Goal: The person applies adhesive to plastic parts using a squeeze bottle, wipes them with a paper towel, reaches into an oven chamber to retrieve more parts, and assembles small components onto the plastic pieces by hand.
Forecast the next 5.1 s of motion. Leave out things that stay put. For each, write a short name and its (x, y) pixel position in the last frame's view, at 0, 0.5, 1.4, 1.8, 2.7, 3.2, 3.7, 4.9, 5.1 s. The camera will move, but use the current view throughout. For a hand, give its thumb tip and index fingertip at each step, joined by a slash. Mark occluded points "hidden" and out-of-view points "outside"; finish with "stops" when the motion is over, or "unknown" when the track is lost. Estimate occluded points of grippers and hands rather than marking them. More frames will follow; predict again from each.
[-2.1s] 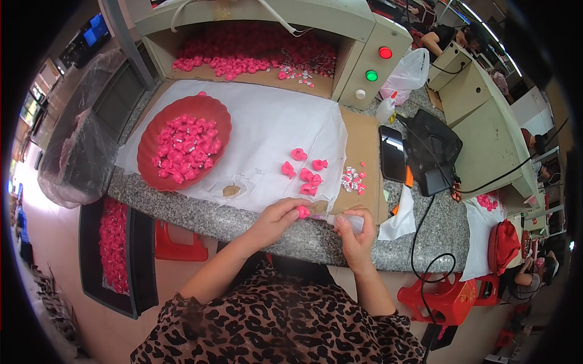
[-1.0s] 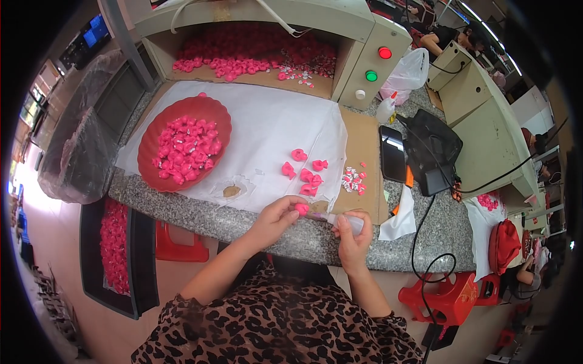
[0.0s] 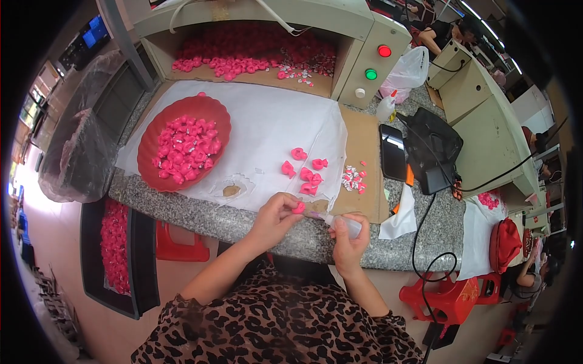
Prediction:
translucent glue squeeze bottle with purple tip: (346, 226) (368, 216) (335, 231) (331, 231) (336, 223) (336, 223) (334, 227) (324, 226) (325, 226)
pink plastic toy piece: (298, 208) (303, 208) (312, 214) (310, 216) (310, 216) (310, 214) stops
left hand: (300, 219)/(296, 209) (304, 218)/(299, 210) (311, 217)/(314, 209) (309, 219)/(314, 210) (310, 219)/(313, 211) (311, 217)/(313, 209) (308, 218)/(312, 210) (313, 215)/(322, 217) (312, 212)/(321, 215)
right hand: (341, 222)/(348, 218) (368, 217)/(372, 206) (331, 219)/(329, 219) (324, 219)/(322, 221) (323, 217)/(323, 216) (324, 218)/(322, 216) (327, 215)/(322, 214) (321, 214)/(313, 220) (322, 213)/(314, 220)

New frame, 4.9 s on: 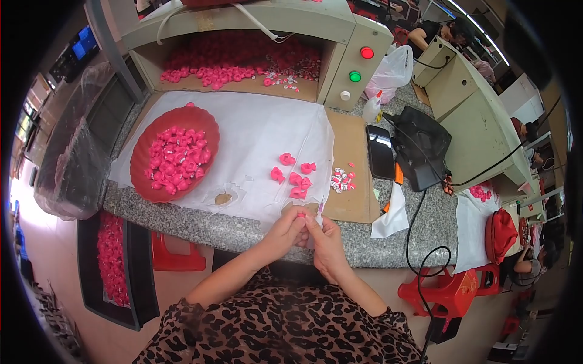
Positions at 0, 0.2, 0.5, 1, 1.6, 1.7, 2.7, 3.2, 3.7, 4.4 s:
translucent glue squeeze bottle with purple tip: (315, 228) (316, 228) (317, 227) (316, 227) (320, 230) (320, 230) (321, 233) (317, 232) (319, 225) (343, 221)
pink plastic toy piece: (277, 175) (277, 175) (277, 175) (277, 175) (277, 175) (277, 175) (277, 175) (273, 176) (300, 218) (292, 208)
left hand: (304, 218)/(312, 220) (302, 216)/(312, 218) (305, 221)/(312, 220) (307, 221)/(311, 222) (308, 222)/(313, 214) (304, 219)/(310, 215) (218, 158)/(227, 152) (281, 182)/(272, 172) (299, 224)/(302, 214) (290, 216)/(296, 204)
right hand: (312, 217)/(304, 223) (312, 216)/(304, 223) (313, 217)/(305, 225) (312, 218)/(306, 225) (319, 213)/(312, 221) (319, 214)/(314, 222) (317, 219)/(313, 225) (323, 221)/(316, 219) (330, 213)/(317, 209) (336, 220)/(341, 214)

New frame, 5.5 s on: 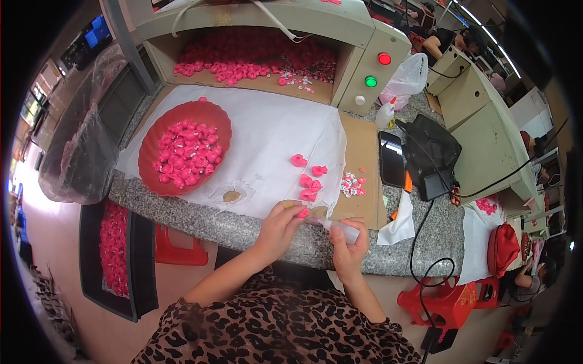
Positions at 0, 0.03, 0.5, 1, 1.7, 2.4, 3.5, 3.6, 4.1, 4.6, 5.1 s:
translucent glue squeeze bottle with purple tip: (344, 232) (344, 232) (343, 233) (345, 231) (347, 228) (351, 218) (350, 218) (349, 219) (349, 222) (346, 227) (345, 230)

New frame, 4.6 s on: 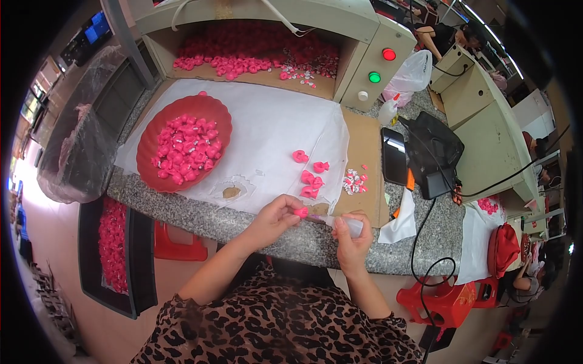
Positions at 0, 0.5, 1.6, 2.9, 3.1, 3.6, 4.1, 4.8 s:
translucent glue squeeze bottle with purple tip: (348, 226) (347, 229) (383, 182) (345, 230) (343, 230) (336, 233) stops
pink plastic toy piece: (302, 212) (300, 212) (313, 216) (312, 219) (312, 220) (313, 221) (319, 225) (318, 219)
left hand: (301, 219)/(302, 212) (300, 220)/(300, 212) (313, 220)/(312, 213) (313, 222)/(317, 212) (314, 222)/(317, 213) (314, 223)/(318, 215) (318, 223)/(326, 216) (320, 223)/(330, 222)
right hand: (340, 221)/(345, 220) (338, 225)/(346, 221) (375, 182)/(376, 176) (330, 221)/(329, 219) (326, 223)/(326, 221) (324, 222)/(320, 220) (328, 225)/(325, 225) (328, 221)/(323, 225)

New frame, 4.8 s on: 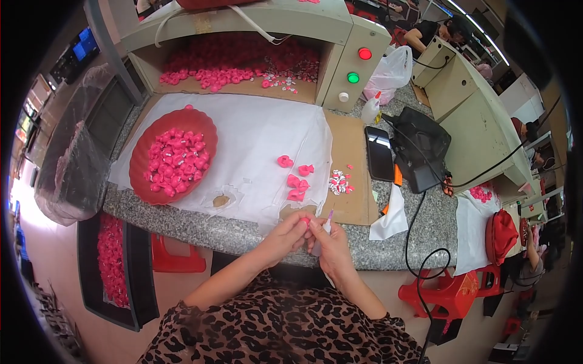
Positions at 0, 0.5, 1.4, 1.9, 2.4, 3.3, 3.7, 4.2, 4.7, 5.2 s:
translucent glue squeeze bottle with purple tip: (322, 237) (322, 237) (324, 236) (323, 238) (325, 239) (328, 231) (340, 217) (332, 227) (328, 229) (327, 230)
pink plastic toy piece: (305, 221) (305, 222) (306, 221) (303, 220) (282, 213) hidden hidden hidden hidden hidden
pink plastic toy piece: (295, 195) (295, 195) (295, 195) (295, 195) (295, 195) (288, 197) (285, 208) stops
left hand: (307, 225)/(318, 222) (313, 227)/(317, 226) (313, 228)/(315, 222) (298, 223)/(309, 224) (274, 212)/(292, 216) (301, 206)/(287, 195) (292, 218)/(292, 204) (291, 219)/(287, 208) stops
right hand: (315, 222)/(311, 227) (317, 223)/(312, 228) (320, 219)/(315, 227) (315, 222)/(315, 230) (319, 224)/(316, 228) (334, 226)/(327, 217) (337, 219)/(342, 209) (325, 228)/(331, 220) stops

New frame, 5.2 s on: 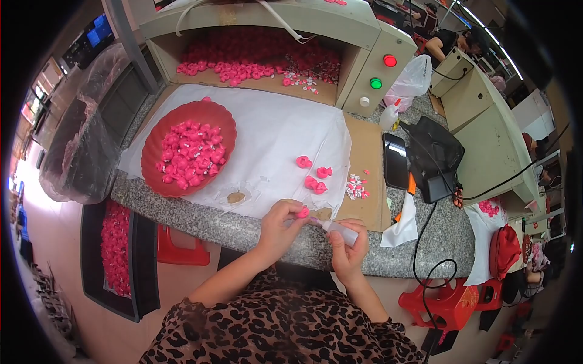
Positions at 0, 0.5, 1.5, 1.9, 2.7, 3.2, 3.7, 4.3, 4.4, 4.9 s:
translucent glue squeeze bottle with purple tip: (343, 234) (348, 228) (352, 219) (351, 218) (349, 226) (345, 231) (356, 222) (403, 193) (395, 181) (387, 189)
pink plastic toy piece: (302, 213) (303, 212) (304, 216) (304, 216) (302, 213) (298, 215) (296, 214) (318, 219) stops
left hand: (307, 220)/(302, 211) (307, 221)/(303, 210) (301, 220)/(311, 209) (300, 221)/(311, 208) (301, 220)/(307, 208) (302, 225)/(299, 214) (303, 225)/(296, 215) (318, 228)/(314, 219) (319, 228)/(316, 218) (316, 224)/(320, 213)
right hand: (337, 234)/(345, 227) (344, 227)/(349, 221) (347, 218)/(350, 214) (347, 218)/(350, 213) (343, 226)/(348, 221) (339, 230)/(344, 225) (351, 226)/(356, 218) (392, 191)/(393, 186) (386, 180)/(388, 177) (368, 187)/(368, 188)

